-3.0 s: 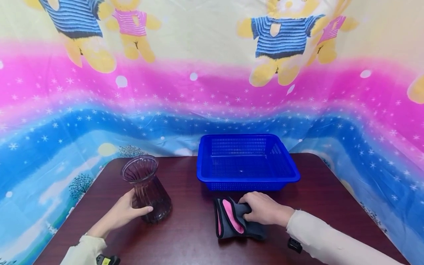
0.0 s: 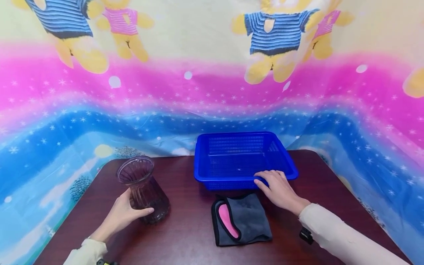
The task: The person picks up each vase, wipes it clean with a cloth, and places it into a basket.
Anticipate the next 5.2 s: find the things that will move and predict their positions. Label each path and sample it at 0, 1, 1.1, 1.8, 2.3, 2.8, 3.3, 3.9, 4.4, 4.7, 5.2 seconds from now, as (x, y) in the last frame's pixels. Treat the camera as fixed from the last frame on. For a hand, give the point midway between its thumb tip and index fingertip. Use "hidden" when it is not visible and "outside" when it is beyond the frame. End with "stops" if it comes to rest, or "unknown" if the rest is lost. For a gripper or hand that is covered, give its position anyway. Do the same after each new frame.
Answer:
purple glass vase: (144, 191) (142, 176) (141, 174) (144, 156) (152, 145) (164, 137) (177, 133) (192, 130) (206, 131) (216, 132) (223, 133)
left hand: (149, 196) (148, 185) (149, 183) (153, 167) (161, 156) (170, 148) (180, 142) (191, 137) (204, 138) (212, 140) (219, 141)

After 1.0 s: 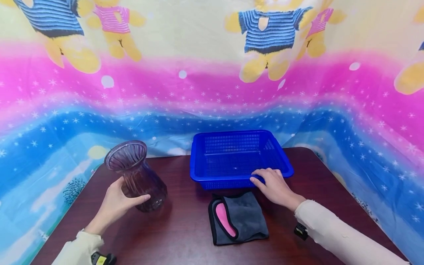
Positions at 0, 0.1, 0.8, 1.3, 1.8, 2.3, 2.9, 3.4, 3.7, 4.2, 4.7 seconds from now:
purple glass vase: (137, 177) (137, 175) (139, 157) (147, 146) (159, 138) (172, 133) (188, 129) (202, 130) (212, 131) (219, 132) (228, 135)
left hand: (144, 186) (144, 184) (149, 167) (156, 156) (165, 148) (175, 142) (186, 136) (199, 137) (208, 139) (215, 140) (222, 143)

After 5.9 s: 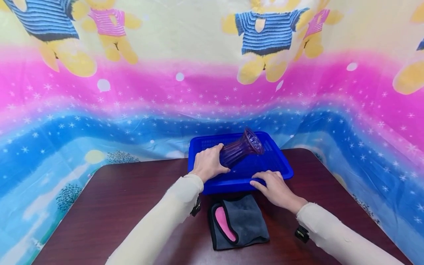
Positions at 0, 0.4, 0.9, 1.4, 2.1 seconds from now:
purple glass vase: (239, 149) (240, 153) (241, 158) (239, 163) (238, 168)
left hand: (229, 157) (230, 160) (231, 164) (230, 167) (229, 168)

